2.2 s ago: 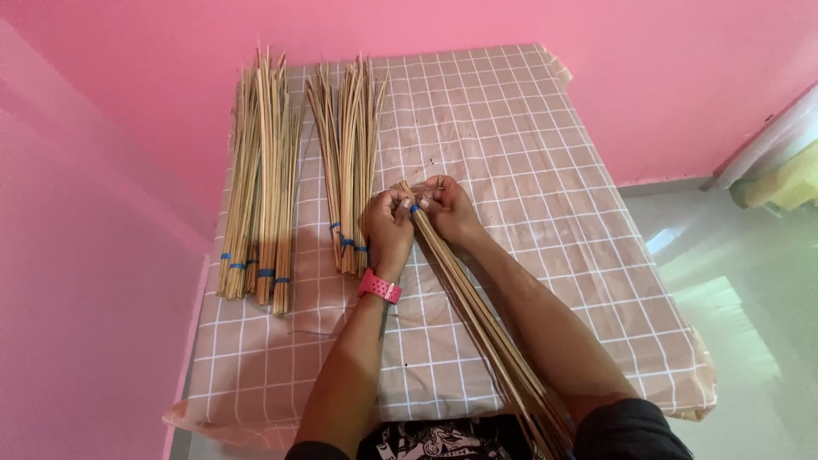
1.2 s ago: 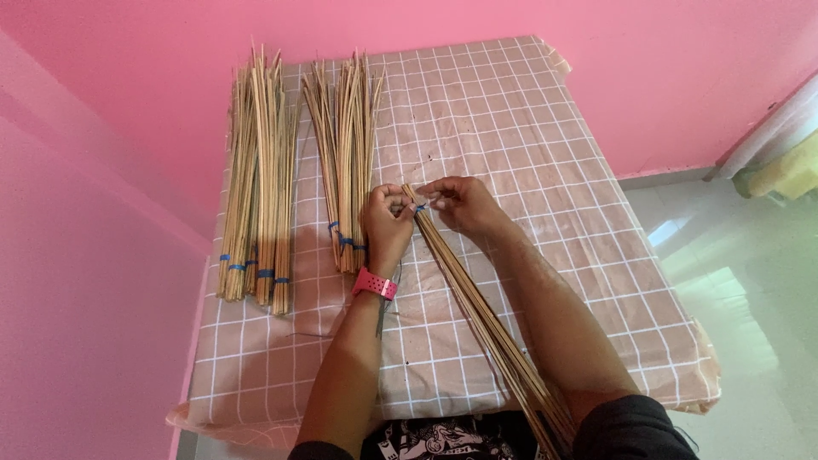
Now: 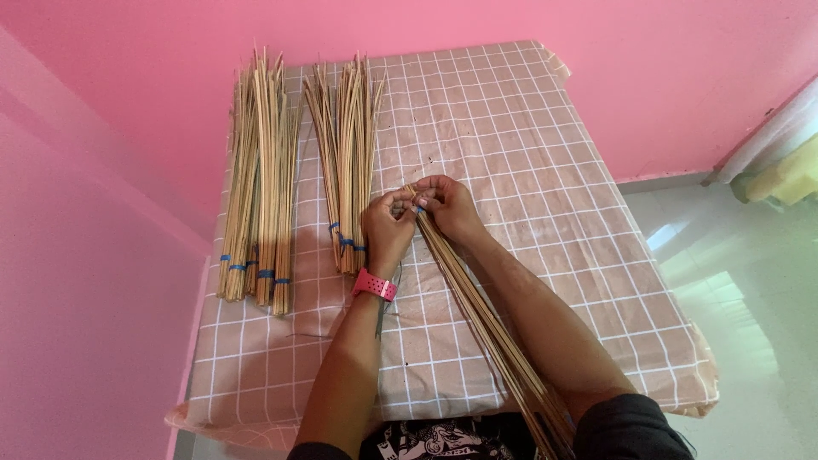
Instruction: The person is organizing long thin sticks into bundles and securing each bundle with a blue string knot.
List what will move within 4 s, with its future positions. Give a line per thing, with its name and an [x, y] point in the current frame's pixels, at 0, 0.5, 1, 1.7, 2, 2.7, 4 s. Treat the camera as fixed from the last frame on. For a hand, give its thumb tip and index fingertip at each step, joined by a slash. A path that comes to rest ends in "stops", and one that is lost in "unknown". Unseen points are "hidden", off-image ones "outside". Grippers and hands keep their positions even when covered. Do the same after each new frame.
left hand: [414, 207]/[411, 197] [409, 210]/[414, 195] stops
right hand: [421, 198]/[417, 189] [422, 202]/[417, 175] [422, 203]/[433, 162] [414, 212]/[412, 206] [410, 207]/[411, 208] [416, 206]/[414, 206] [412, 202]/[408, 199]

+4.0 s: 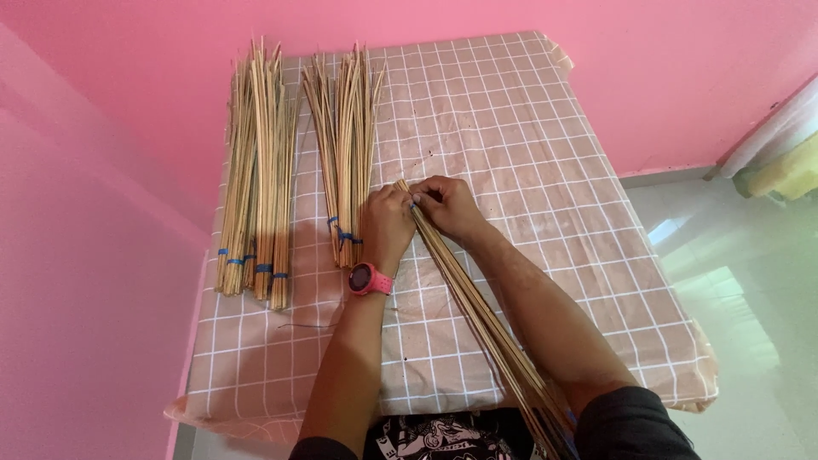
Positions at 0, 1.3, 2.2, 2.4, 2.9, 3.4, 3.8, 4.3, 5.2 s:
stick bundle tied with blue string: [486, 326] [486, 326] [485, 325] [485, 326] [484, 326] [484, 326] [485, 328] [482, 328] [470, 316]
left hand: [406, 204]/[408, 198] [406, 204]/[409, 198] [407, 198]/[408, 198] [410, 201]/[409, 201] [410, 201]/[407, 200] [411, 201]/[410, 203] [398, 193]/[404, 188] stops
right hand: [415, 196]/[410, 193] [416, 200]/[407, 192] [416, 207]/[413, 196] [418, 206]/[414, 196] [416, 206]/[412, 194] [415, 201]/[411, 196] [413, 207]/[417, 200] [403, 211]/[408, 194] [401, 209]/[399, 196]

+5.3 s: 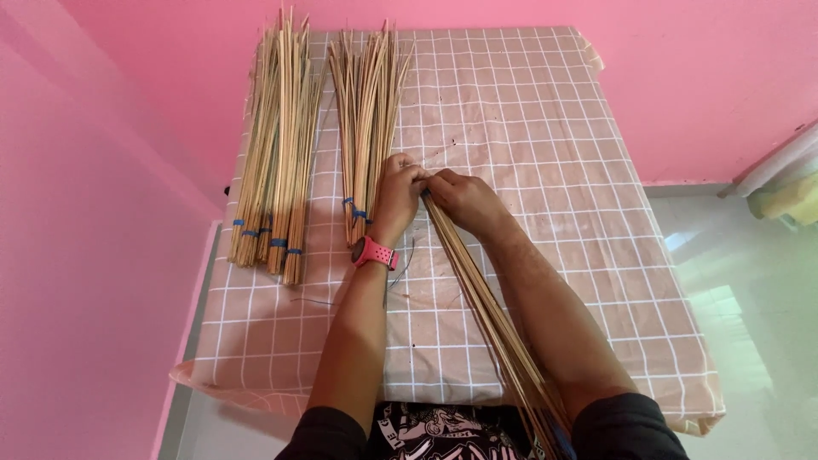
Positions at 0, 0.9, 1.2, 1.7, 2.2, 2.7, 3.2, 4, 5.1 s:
stick bundle tied with blue string: [488, 309] [491, 316] [491, 316] [495, 321] [613, 174] [501, 33] [602, 44] [588, 53] [617, 56]
left hand: [420, 182]/[426, 178] [423, 199]/[418, 182] [421, 190]/[419, 182] [415, 189]/[413, 159] [381, 150]/[384, 137] [476, 197]/[486, 176] [486, 206]/[483, 173] [506, 235]/[511, 215] [512, 238]/[515, 208]
right hand: [430, 195]/[428, 184] [434, 191]/[430, 182] [441, 190]/[435, 186] [443, 222]/[467, 230] [542, 158]/[520, 132] [531, 62]/outside outside/[578, 5] [550, 46]/[563, 60] [590, 59]/[597, 55]

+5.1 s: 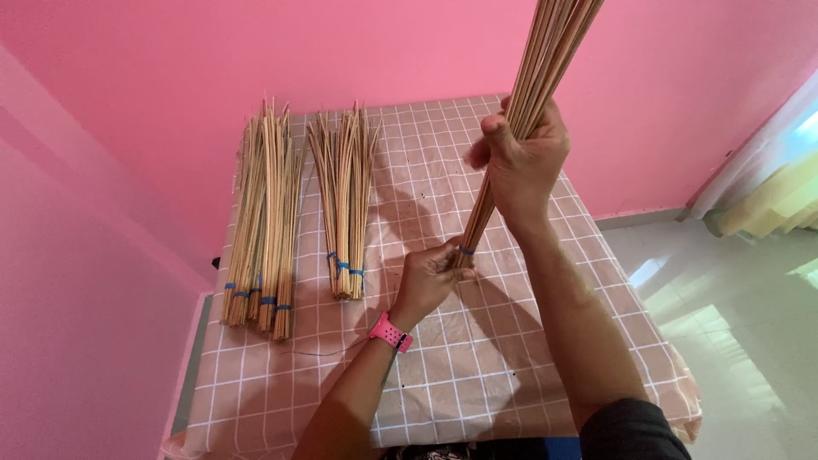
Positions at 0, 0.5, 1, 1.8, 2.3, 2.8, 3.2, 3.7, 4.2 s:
stick bundle tied with blue string: [527, 109] [516, 137] [534, 143] [334, 170] [349, 205] [353, 208] [338, 208] [338, 207] [412, 194]
large bunch of tied stick bundles: [266, 224] [266, 224] [266, 224] [266, 224] [266, 224] [296, 220] [299, 213] [314, 205] [373, 190]
small bunch of tied stick bundles: [345, 204] [345, 204] [345, 204] [345, 204] [343, 211] [347, 212] [337, 212] [340, 205] [403, 192]
left hand: [472, 270]/[472, 242] [455, 263]/[451, 224] [431, 233]/[436, 220] [338, 214]/[330, 204] [279, 210]/[266, 213] [281, 228]/[261, 252] [302, 223]/[296, 236] [321, 219]/[332, 217] [386, 206]/[385, 196]
right hand: [491, 116]/[503, 111] [477, 155]/[485, 162] [484, 180]/[491, 193] [366, 183]/[369, 187] [355, 215]/[363, 228] [362, 212]/[357, 227] [359, 207]/[351, 224] [327, 215]/[326, 230] [409, 198]/[401, 201]

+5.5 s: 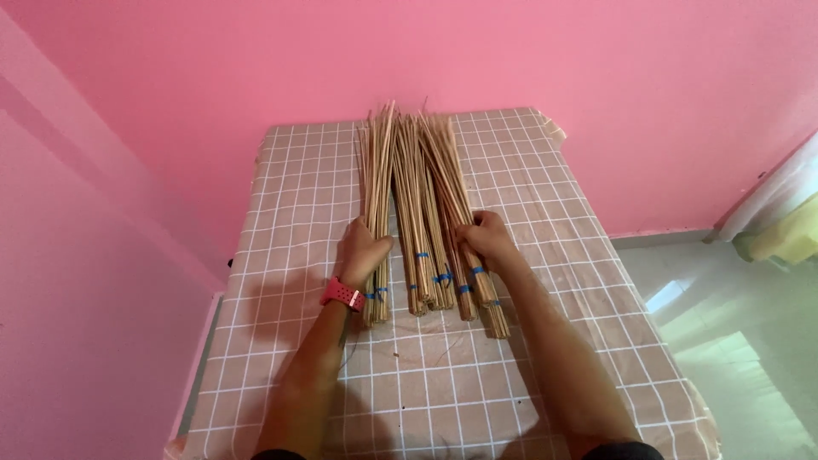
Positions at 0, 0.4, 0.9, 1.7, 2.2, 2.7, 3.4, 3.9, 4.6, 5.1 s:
stick bundle tied with blue string: [372, 217] [366, 225] [337, 229] hidden hidden hidden hidden hidden hidden hidden
stick bundle tied with blue string: [458, 211] [469, 211] [489, 216] hidden hidden hidden hidden hidden hidden hidden
stick bundle tied with blue string: hidden hidden hidden [421, 215] [436, 197] [499, 198] [460, 206] stops
stick bundle tied with blue string: hidden hidden hidden [370, 220] [344, 212] [307, 216] [359, 228] [357, 221] stops
left hand: [386, 242]/[371, 232] [380, 240]/[376, 228] [347, 237]/[331, 222] [381, 248]/[361, 241] [345, 227]/[333, 208] [322, 233]/[313, 219] [366, 247]/[350, 234] [391, 323]/[357, 251] [417, 335]/[417, 280] [405, 336]/[416, 297]
right hand: [460, 231]/[460, 227] [463, 236]/[479, 219] [493, 214]/[498, 216] [409, 242]/[423, 225] [443, 215]/[441, 209] [490, 235]/[496, 228] [454, 237]/[468, 223] [476, 355]/[468, 239] [446, 344]/[455, 245] [446, 333]/[437, 282]

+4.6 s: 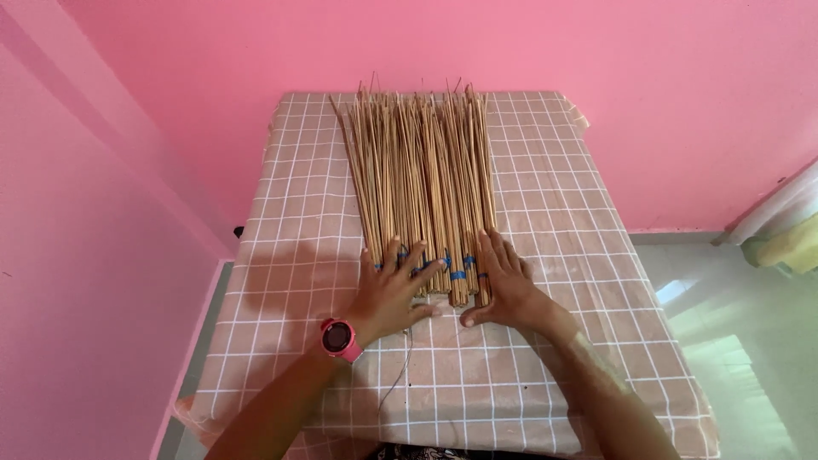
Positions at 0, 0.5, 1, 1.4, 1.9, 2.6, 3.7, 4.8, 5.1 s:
stick bundle tied with blue string: [378, 198] [381, 196] [377, 206] [377, 205] [399, 179] [479, 173] [478, 179] [469, 180] [463, 174]
left hand: [434, 317]/[438, 263] [422, 317]/[437, 280] [378, 227]/[364, 227] [375, 232]/[367, 239] [408, 207]/[398, 191] [453, 258]/[456, 256] [462, 246]/[460, 246] [466, 252]/[462, 249] [473, 266]/[472, 255]
right hand: [463, 328]/[480, 231] [464, 318]/[459, 266] [437, 235]/[434, 219] [428, 239]/[421, 231] [436, 222]/[419, 217] [477, 201]/[466, 203] [472, 204]/[462, 212] [472, 209]/[458, 223] [467, 211]/[454, 224]

